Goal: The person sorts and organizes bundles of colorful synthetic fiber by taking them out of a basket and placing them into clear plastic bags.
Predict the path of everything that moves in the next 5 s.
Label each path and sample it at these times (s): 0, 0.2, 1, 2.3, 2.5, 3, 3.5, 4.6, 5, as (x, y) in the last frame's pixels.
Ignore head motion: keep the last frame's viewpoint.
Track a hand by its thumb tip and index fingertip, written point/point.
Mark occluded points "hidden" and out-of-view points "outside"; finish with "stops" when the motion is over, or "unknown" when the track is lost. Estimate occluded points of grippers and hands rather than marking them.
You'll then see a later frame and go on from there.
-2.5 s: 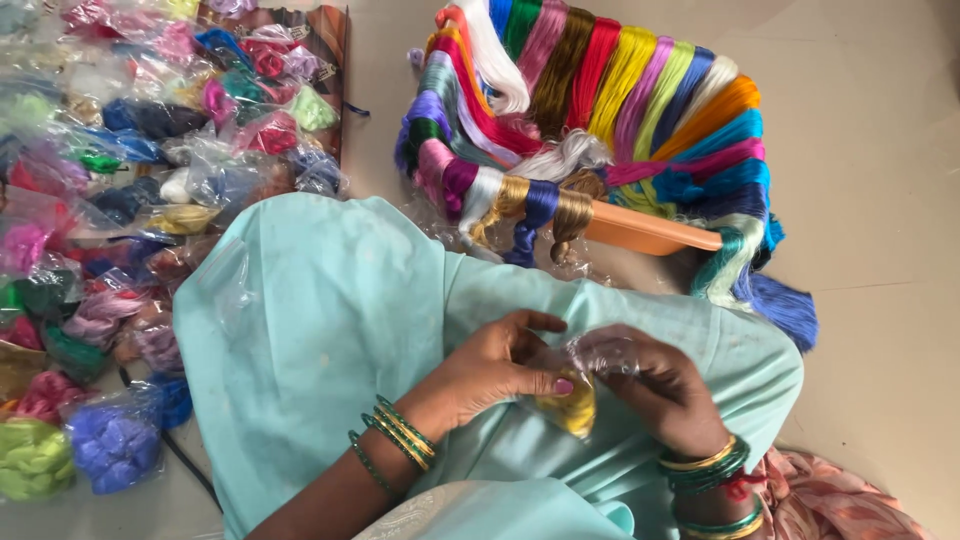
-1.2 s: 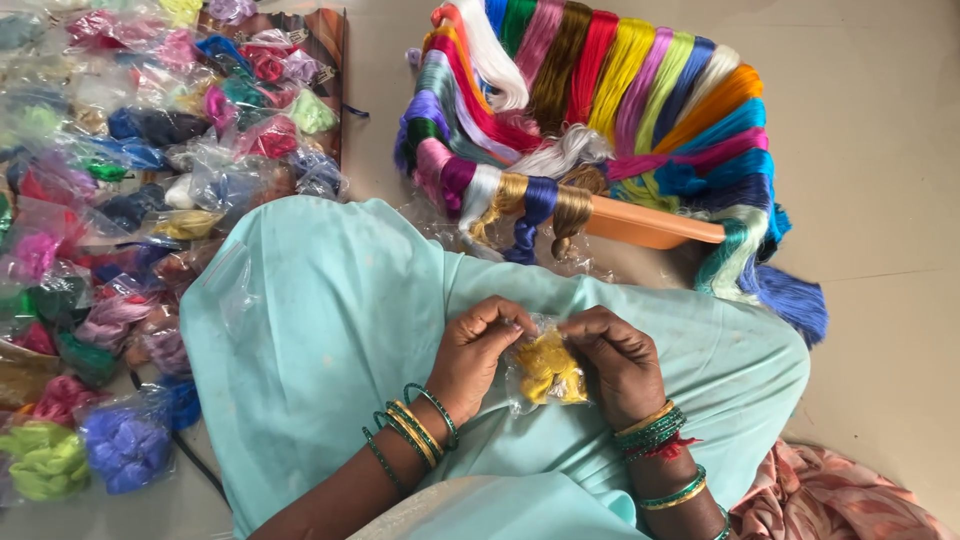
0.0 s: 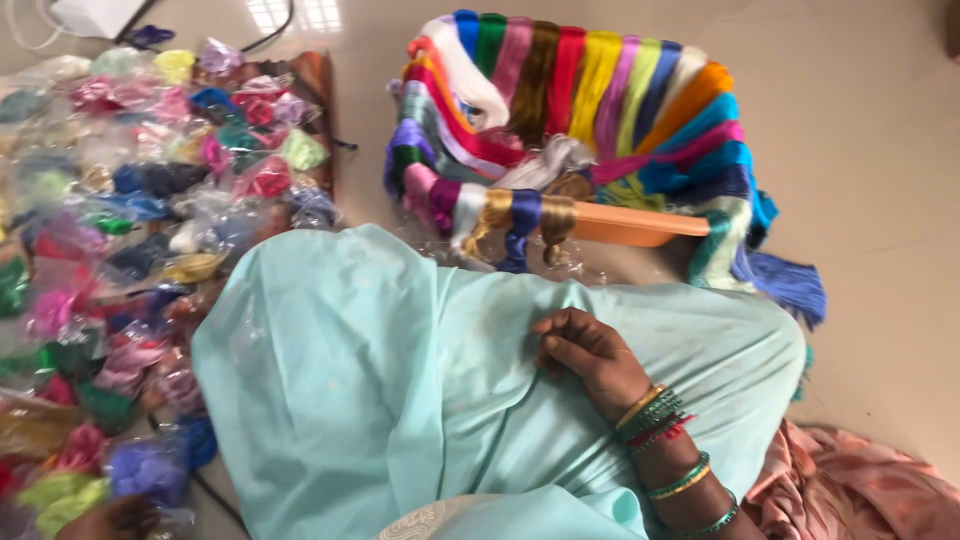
knotted golden-tan fiber bundle: (557, 224) (557, 224) (580, 219) (662, 373) (681, 374) (648, 351) (667, 353) (632, 344) (653, 345)
left hand: (156, 507)/(156, 497) (141, 501)/(116, 472) (464, 316)/(456, 278) (543, 354)/(548, 334) (568, 371)/(562, 337) (536, 347)/(533, 328) (515, 340)/(527, 329) (501, 332)/(508, 323) (504, 354)/(516, 330)
right hand: (551, 342)/(541, 332) (569, 323)/(560, 312) (596, 242)/(585, 229) (815, 402)/(811, 361) (582, 396)/(586, 308) (820, 397)/(821, 345) (572, 362)/(535, 316) (828, 369)/(782, 330) (544, 346)/(527, 289)

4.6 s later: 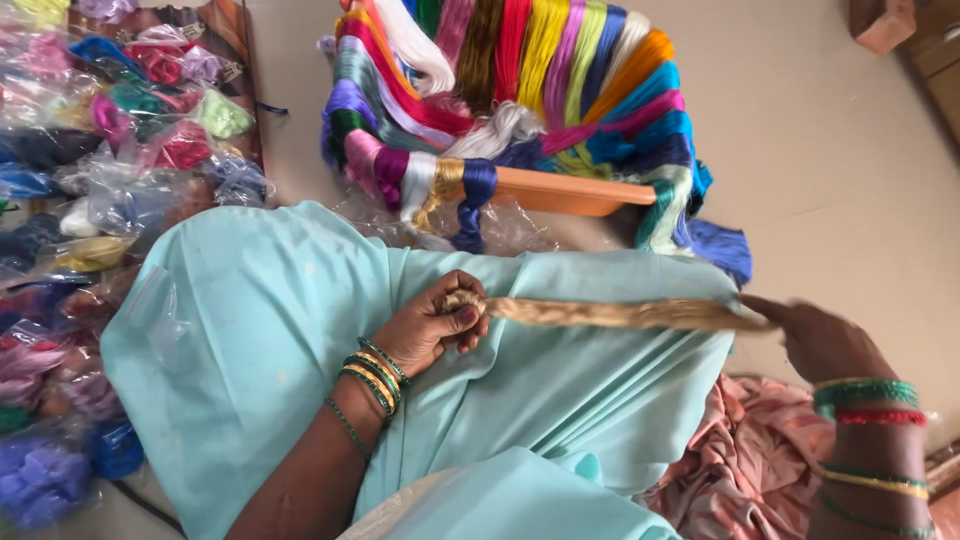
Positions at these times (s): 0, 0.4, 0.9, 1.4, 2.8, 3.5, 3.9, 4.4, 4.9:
knotted golden-tan fiber bundle: (603, 314) (627, 315) (592, 324) (585, 296) (591, 318) (593, 316) (560, 323) (580, 317) (597, 304)
left hand: (474, 310)/(480, 300) (478, 332)/(488, 306) (465, 319)/(474, 302) (464, 317)/(473, 300) (471, 316)/(479, 297) (460, 319)/(474, 299) (451, 332)/(470, 307) (460, 321)/(471, 297) (461, 324)/(473, 302)
right hand: (775, 326)/(735, 292) (520, 322)/(500, 263) (782, 337)/(770, 304) (619, 297)/(596, 273) (612, 312)/(615, 264) (728, 330)/(731, 292) (525, 308)/(501, 269) (669, 311)/(672, 263) (743, 291)/(724, 274)

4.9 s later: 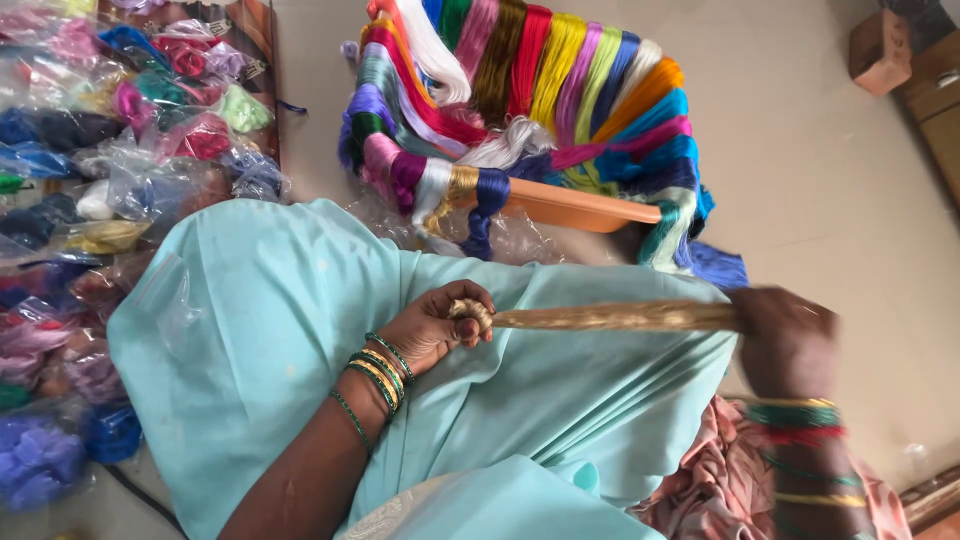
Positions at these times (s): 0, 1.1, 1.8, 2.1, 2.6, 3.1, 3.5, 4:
knotted golden-tan fiber bundle: (607, 316) (597, 330) (603, 335) (596, 334) (594, 314) (582, 326) (605, 337) (625, 343)
right hand: (748, 312)/(731, 295) (750, 378)/(753, 333) (727, 334)/(709, 300) (684, 317)/(690, 277) (708, 307)/(700, 286) (588, 316)/(576, 260) (717, 320)/(709, 290) (515, 337)/(502, 272)

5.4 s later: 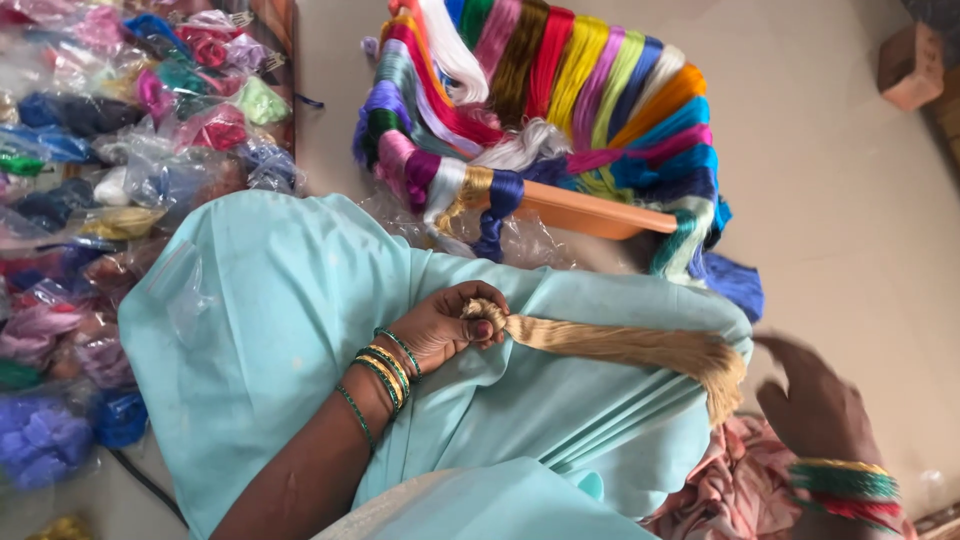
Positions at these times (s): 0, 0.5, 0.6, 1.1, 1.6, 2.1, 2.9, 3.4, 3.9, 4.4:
knotted golden-tan fiber bundle: (615, 342) (595, 343) (600, 348) (645, 352) (610, 340) (577, 322) (640, 336) (612, 356) (600, 321) (610, 338)
right hand: (768, 382)/(763, 333) (636, 353)/(616, 327) (712, 361)/(695, 339) (522, 354)/(515, 278) (768, 397)/(773, 356) (596, 334)/(563, 294) (542, 336)/(519, 296) (794, 367)/(795, 330) (659, 331)/(641, 291) (716, 340)/(728, 287)

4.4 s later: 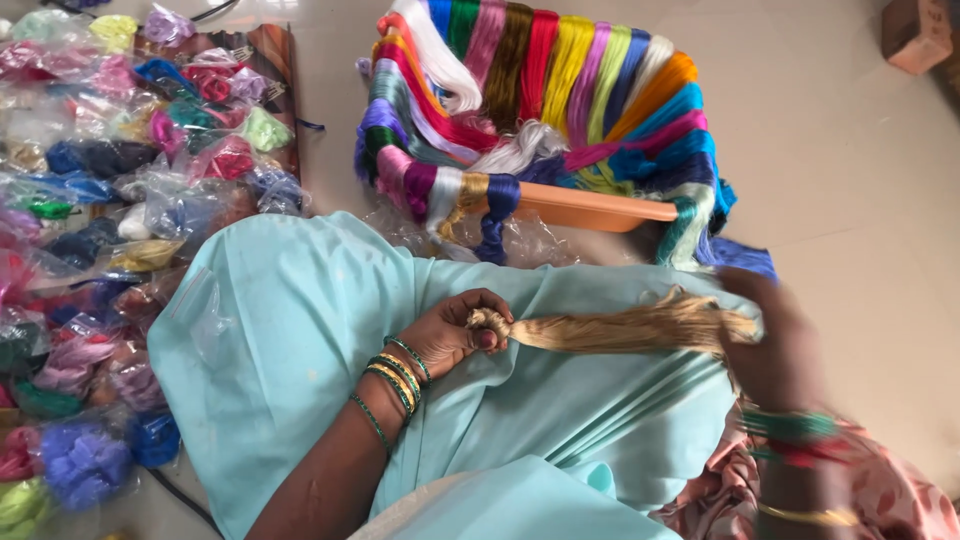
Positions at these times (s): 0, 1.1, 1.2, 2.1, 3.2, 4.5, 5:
knotted golden-tan fiber bundle: (612, 330) (632, 327) (644, 328) (597, 318) (632, 328) (604, 341) (619, 319)
right hand: (718, 324)/(726, 271) (528, 332)/(506, 283) (547, 329)/(522, 288) (623, 322)/(597, 292) (793, 322)/(779, 303) (658, 292)/(656, 250) (770, 326)/(752, 312)

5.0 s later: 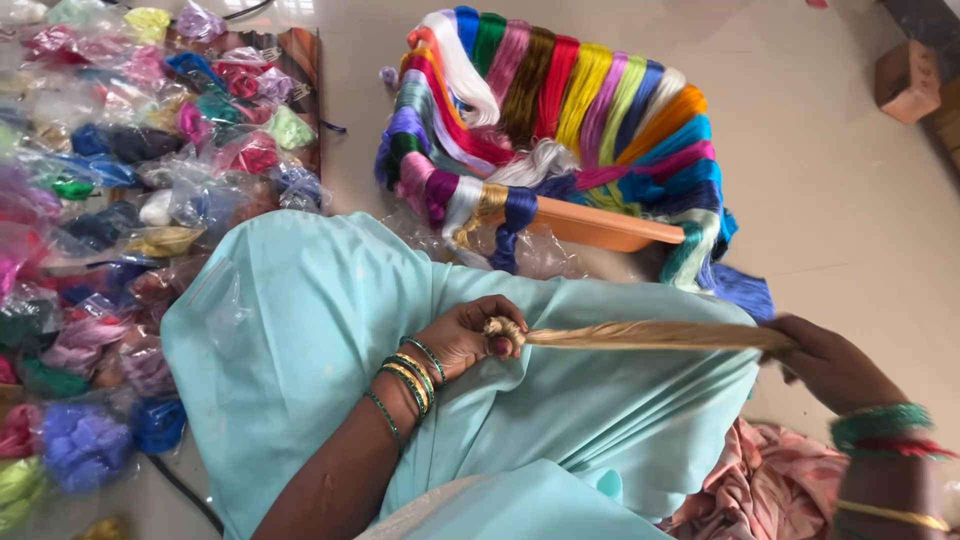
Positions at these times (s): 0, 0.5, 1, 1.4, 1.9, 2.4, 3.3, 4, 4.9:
knotted golden-tan fiber bundle: (633, 334) (642, 339) (631, 345) (646, 347) (629, 351) (597, 325) (594, 331) (655, 352) (655, 347)
right hand: (776, 351)/(759, 336) (542, 353)/(519, 288) (784, 404)/(782, 349) (560, 339)/(529, 298) (779, 422)/(790, 392) (622, 327)/(594, 297) (617, 342)/(588, 307) (553, 354)/(544, 289) (544, 343)/(528, 308)

